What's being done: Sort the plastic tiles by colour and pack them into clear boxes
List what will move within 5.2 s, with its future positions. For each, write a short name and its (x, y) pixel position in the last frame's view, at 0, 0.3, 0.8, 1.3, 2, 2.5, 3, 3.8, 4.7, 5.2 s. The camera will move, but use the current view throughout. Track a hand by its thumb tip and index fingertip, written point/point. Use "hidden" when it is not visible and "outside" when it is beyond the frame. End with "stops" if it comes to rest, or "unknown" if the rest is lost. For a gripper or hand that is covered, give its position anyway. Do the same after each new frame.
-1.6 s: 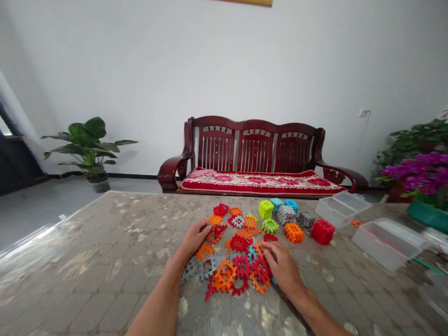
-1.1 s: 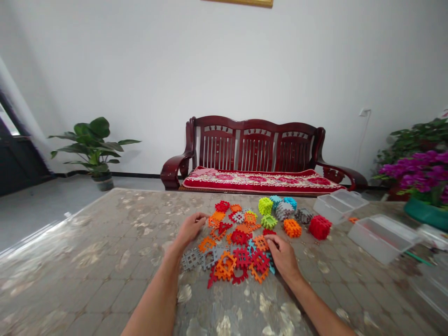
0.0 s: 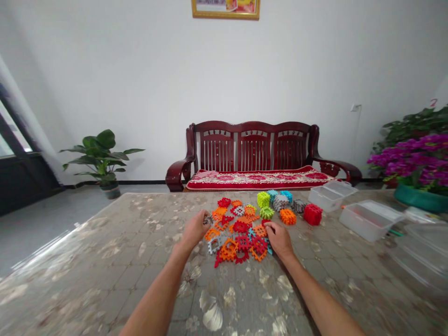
grey lattice tile: (208, 220) (229, 230) (231, 232) (231, 232) (231, 227) (264, 232) (261, 232) (279, 228) (284, 233) (284, 228)
left hand: (206, 225)/(210, 220) (227, 223)/(227, 223) (208, 224)/(211, 225) stops
right hand: (268, 227)/(263, 226) (269, 226)/(263, 226) (268, 227)/(262, 226) (253, 230)/(246, 227) (234, 232)/(227, 216) (270, 236)/(259, 220) (267, 236)/(265, 225) (286, 227)/(282, 222) (289, 237)/(286, 227) (291, 232)/(290, 221)

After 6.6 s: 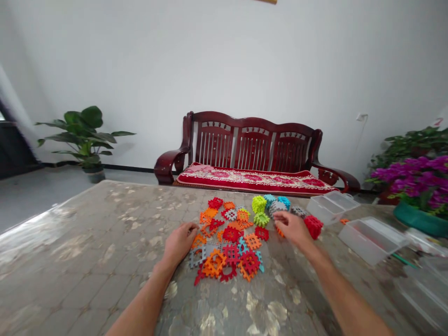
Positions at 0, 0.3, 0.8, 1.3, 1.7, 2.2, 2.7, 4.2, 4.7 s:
right hand: (276, 221)/(271, 216) (241, 250)/(238, 238) (269, 222)/(264, 217) (298, 214)/(301, 207) (301, 214)/(303, 208) (281, 205)/(288, 195) (276, 210)/(275, 203) (300, 210)/(308, 204) (250, 242)/(246, 229)

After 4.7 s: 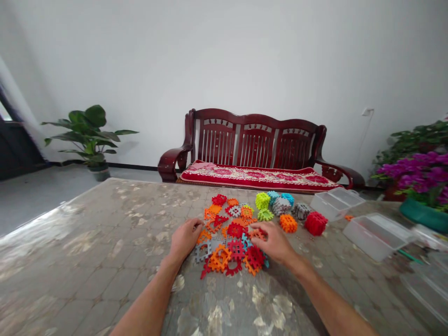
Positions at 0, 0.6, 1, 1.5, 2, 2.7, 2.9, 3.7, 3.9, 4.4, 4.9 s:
red lattice tile: (237, 250) (240, 244) (261, 239) (263, 240) (263, 239) (265, 237) (266, 237) (320, 217) stops
right hand: (255, 237)/(251, 225) (246, 244)/(240, 227) (264, 229)/(259, 223) (266, 245)/(265, 226) (267, 245)/(264, 227) (271, 248)/(268, 228) (270, 247)/(268, 229) (323, 220)/(328, 213) (324, 220)/(331, 212) (268, 238)/(265, 227) (272, 235)/(268, 234)

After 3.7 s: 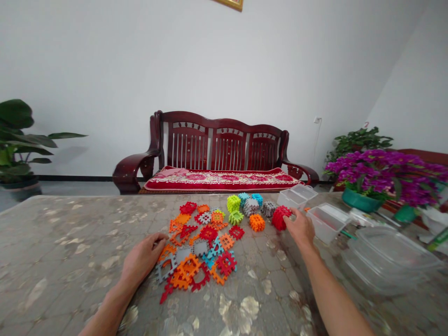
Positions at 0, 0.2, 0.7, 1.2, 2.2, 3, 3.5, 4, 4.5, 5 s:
red gear-edged tile: (237, 232) (237, 232) (235, 233) (238, 234) (239, 235) (240, 238) (283, 211) stops
right hand: (286, 215)/(290, 209) (286, 216)/(292, 208) (238, 241)/(235, 230) (241, 237)/(239, 237) (246, 240)/(242, 232) (243, 243)/(241, 229) (283, 213)/(290, 203) (283, 213)/(293, 204) (278, 214)/(284, 206) (223, 269)/(220, 239)

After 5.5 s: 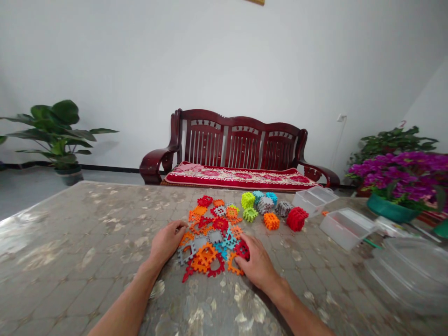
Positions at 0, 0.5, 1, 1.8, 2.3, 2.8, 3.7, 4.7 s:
red lattice tile: (243, 249) (252, 241) stops
orange square frame tile: (237, 264) (237, 264) (236, 263) (239, 266) (238, 263) (240, 258) (271, 219) (270, 217)
right hand: (241, 259)/(238, 235) (250, 245)/(249, 230) (241, 264)/(237, 255) (250, 274)/(236, 265) (241, 273)/(237, 259) (249, 264)/(243, 243) (274, 220)/(280, 211) (267, 224)/(280, 210)

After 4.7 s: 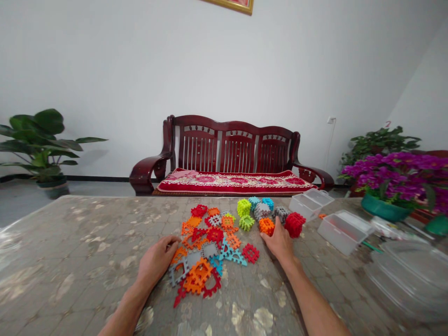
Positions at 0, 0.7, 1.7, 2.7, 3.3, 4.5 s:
red gear-edged tile: (215, 234) (215, 234) (215, 234) (224, 241) (223, 240) (298, 214)
right hand: (264, 232)/(276, 217) (265, 229)/(276, 216) (231, 246)/(225, 236) (239, 242)/(227, 236) (225, 245)/(224, 232) (297, 216)/(307, 209)

